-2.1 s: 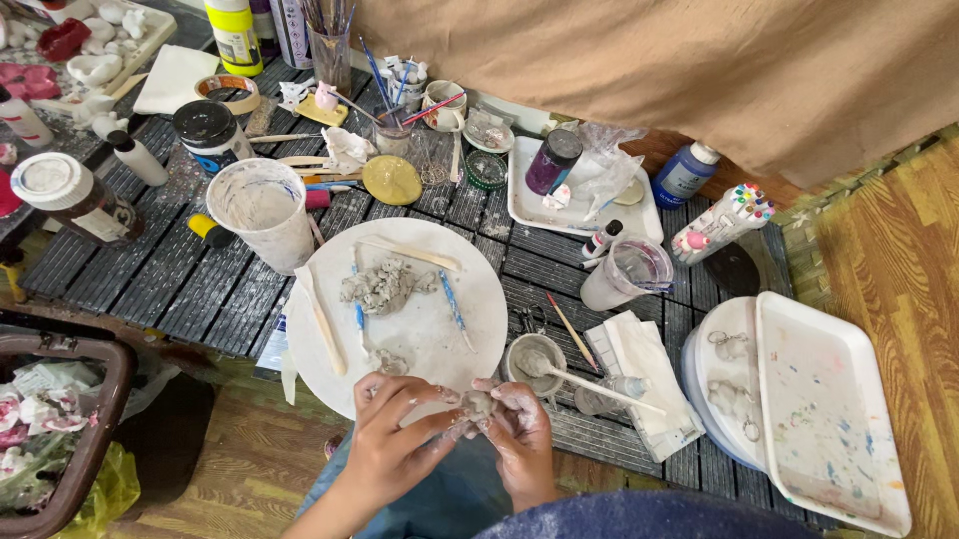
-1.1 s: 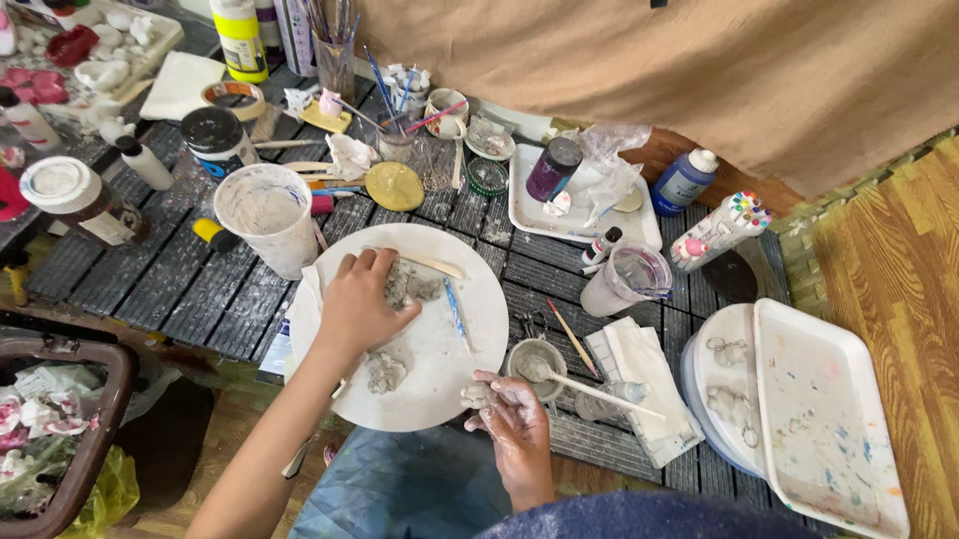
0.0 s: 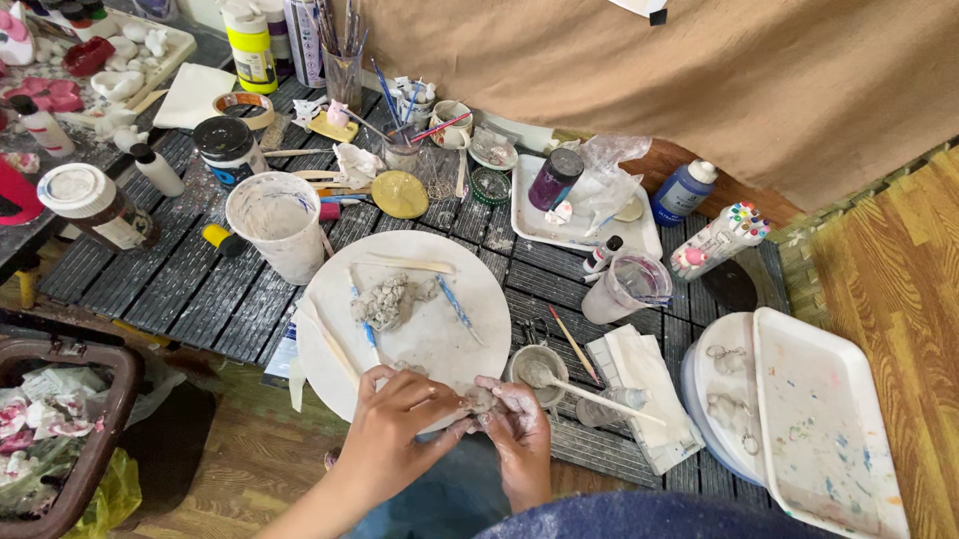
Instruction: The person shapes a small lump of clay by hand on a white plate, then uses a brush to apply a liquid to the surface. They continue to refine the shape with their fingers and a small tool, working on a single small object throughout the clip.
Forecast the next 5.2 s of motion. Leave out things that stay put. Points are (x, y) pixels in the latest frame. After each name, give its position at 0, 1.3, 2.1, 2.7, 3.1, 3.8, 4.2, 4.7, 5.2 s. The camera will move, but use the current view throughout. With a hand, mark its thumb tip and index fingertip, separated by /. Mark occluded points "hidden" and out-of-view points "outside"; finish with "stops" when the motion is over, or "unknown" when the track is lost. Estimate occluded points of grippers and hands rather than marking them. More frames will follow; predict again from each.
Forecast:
small gray clay figure: (478, 401) (493, 413) (475, 420) (470, 424) (460, 422) (463, 433) (463, 437) (461, 431) (461, 425)
left hand: (459, 430)/(462, 405) (429, 390)/(408, 320) (467, 451)/(445, 421) (464, 446)/(442, 416) (450, 438)/(444, 404) (460, 453)/(453, 416) (464, 457)/(454, 426) (461, 451)/(450, 423) (458, 445)/(438, 425)
right hand: (488, 412)/(496, 392) (495, 421)/(505, 396) (481, 428)/(491, 410) (478, 433)/(489, 412) (476, 439)/(482, 423) (479, 441)/(486, 430) (483, 438)/(487, 431) (484, 430)/(481, 422) (489, 434)/(482, 418)

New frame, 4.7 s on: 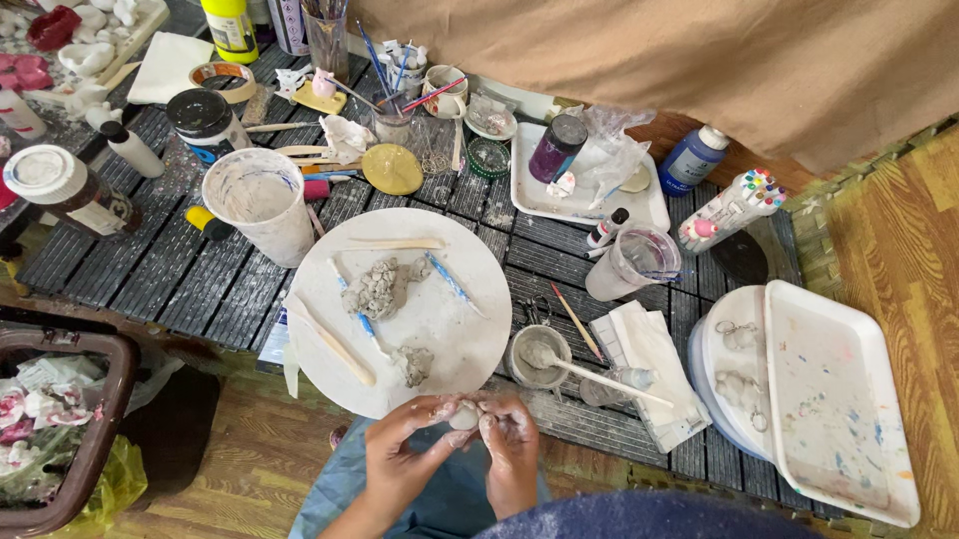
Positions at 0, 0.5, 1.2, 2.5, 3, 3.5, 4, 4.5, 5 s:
small gray clay figure: (463, 416) (463, 411) (463, 422) (377, 387) (386, 382) (384, 380) (420, 387) (440, 407) (443, 412)
blue-handled sculpting tool: (450, 280) (450, 280) (450, 280) (459, 291) (494, 296) (488, 301) (513, 403) (508, 416) (511, 418)
left hand: (464, 437)/(451, 409) (461, 430)/(439, 411) (447, 457)/(441, 413) (386, 403)/(371, 368) (391, 402)/(377, 366) (390, 400)/(376, 364) (416, 412)/(409, 380) (443, 431)/(427, 401) (445, 435)/(431, 406)
right hand: (488, 414)/(484, 406) (492, 419)/(485, 402) (463, 435)/(466, 395) (488, 334)/(492, 328) (473, 353)/(481, 342) (486, 321)/(476, 299) (538, 380)/(533, 358) (489, 419)/(484, 412) (489, 417)/(485, 408)

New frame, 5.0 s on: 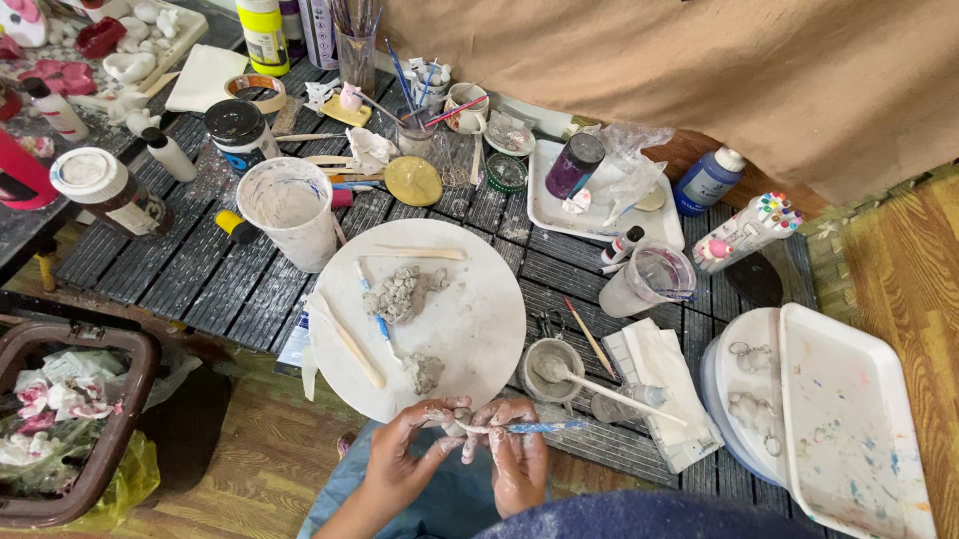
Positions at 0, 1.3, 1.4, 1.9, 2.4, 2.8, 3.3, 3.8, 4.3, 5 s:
blue-handled sculpting tool: (526, 428) (526, 433) (526, 432) (528, 431) (527, 426) (525, 424) (528, 424) (538, 447) (544, 451) (550, 446)
right hand: (502, 427)/(498, 418) (496, 433)/(496, 425) (497, 434)/(498, 426) (499, 433)/(495, 427) (506, 425)/(498, 423) (506, 427)/(498, 421) (515, 428)/(506, 420) (501, 445)/(505, 439) (504, 448)/(508, 440) (512, 442)/(515, 434)

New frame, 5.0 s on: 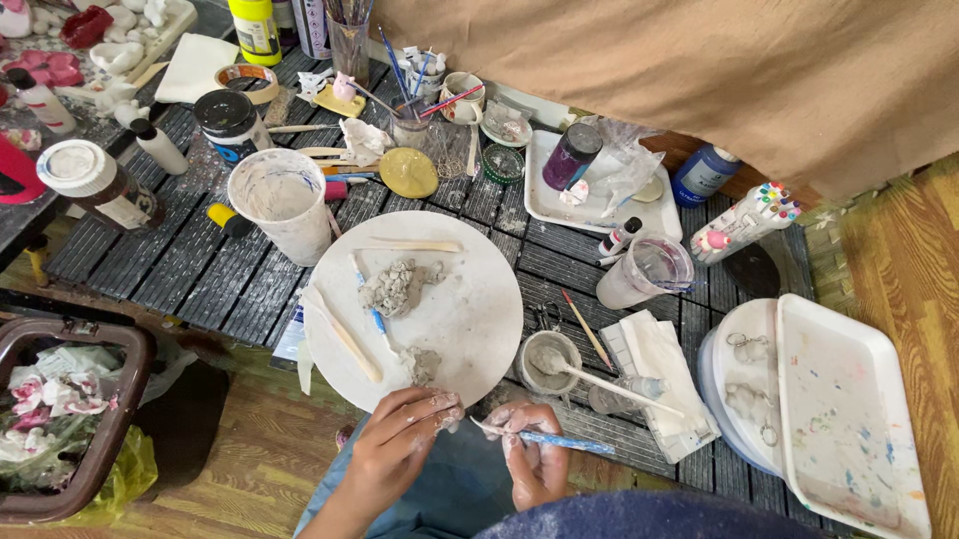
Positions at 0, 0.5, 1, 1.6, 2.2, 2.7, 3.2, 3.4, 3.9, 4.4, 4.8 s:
blue-handled sculpting tool: (547, 439) (533, 447) (536, 451) (551, 446) (514, 448) (510, 464) (503, 470) (522, 458) (497, 469) (500, 446) (516, 448)
left hand: (439, 426)/(448, 410) (446, 434)/(449, 410) (451, 440)/(444, 411) (448, 442)/(441, 407) (453, 441)/(437, 412) (455, 443)/(438, 413) (457, 441)/(439, 412) (455, 436)/(439, 412) (455, 439)/(437, 404) (460, 442)/(433, 379) (450, 434)/(441, 402)
right hand: (509, 435)/(512, 427) (492, 439)/(497, 433) (496, 442)/(499, 434) (514, 429)/(505, 415) (471, 439)/(491, 415) (471, 440)/(495, 433) (477, 440)/(489, 432) (490, 442)/(506, 428) (470, 447)/(482, 433) (461, 441)/(476, 409) (469, 433)/(503, 411)

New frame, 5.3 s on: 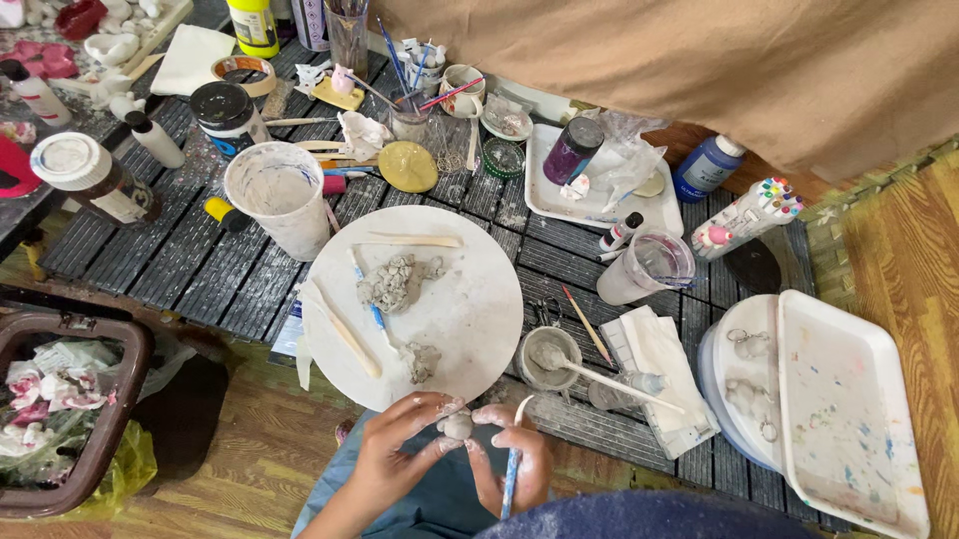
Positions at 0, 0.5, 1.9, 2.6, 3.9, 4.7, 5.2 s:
small gray clay figure: (457, 424) (464, 421) (457, 418) (401, 392) (476, 409) (473, 410) (471, 418)
blue-handled sculpting tool: (512, 464) (579, 443) (551, 460) (481, 338) stops
blue paintbrush with orange bristles: (670, 280) (670, 280) (670, 280) (670, 280) (584, 414) (568, 418) (580, 413)
left hand: (456, 444)/(454, 407) (458, 439)/(450, 404) (454, 434)/(454, 404) (404, 414)/(392, 374) (472, 427)/(476, 390) (467, 428)/(468, 401) (474, 438)/(469, 407)
right hand: (473, 443)/(503, 435) (551, 432)/(536, 411) (504, 440)/(498, 422) (687, 335)/(712, 305) (672, 421)/(668, 399) (652, 417)/(642, 403) (660, 413)/(652, 403)

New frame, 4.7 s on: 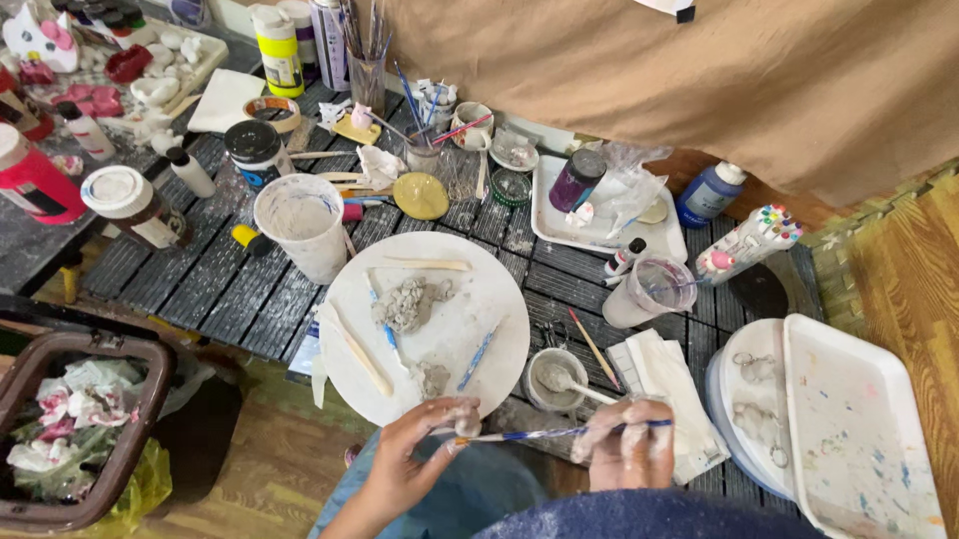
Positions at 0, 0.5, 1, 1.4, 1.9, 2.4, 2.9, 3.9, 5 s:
small gray clay figure: (468, 425) (466, 432) (464, 426) (460, 422) (454, 422) (450, 419) (447, 412) (448, 411) (457, 418)
blue paintbrush with orange bristles: (559, 433) (571, 429) (576, 436) (580, 431) (537, 456) (521, 454) (541, 432) (554, 414) (571, 433)
left hand: (462, 443)/(462, 416) (468, 453)/(463, 422) (462, 442)/(462, 413) (460, 439)/(454, 408) (458, 439)/(450, 407) (454, 436)/(444, 403) (448, 431)/(440, 399) (431, 417)/(447, 395) (447, 430)/(453, 403)
right hand: (640, 433)/(631, 419) (649, 429)/(642, 419) (657, 429)/(648, 419) (667, 438)/(662, 423) (652, 455)/(645, 437) (640, 452)/(632, 433) (644, 451)/(635, 429) (650, 427)/(632, 418) (665, 447)/(642, 433)

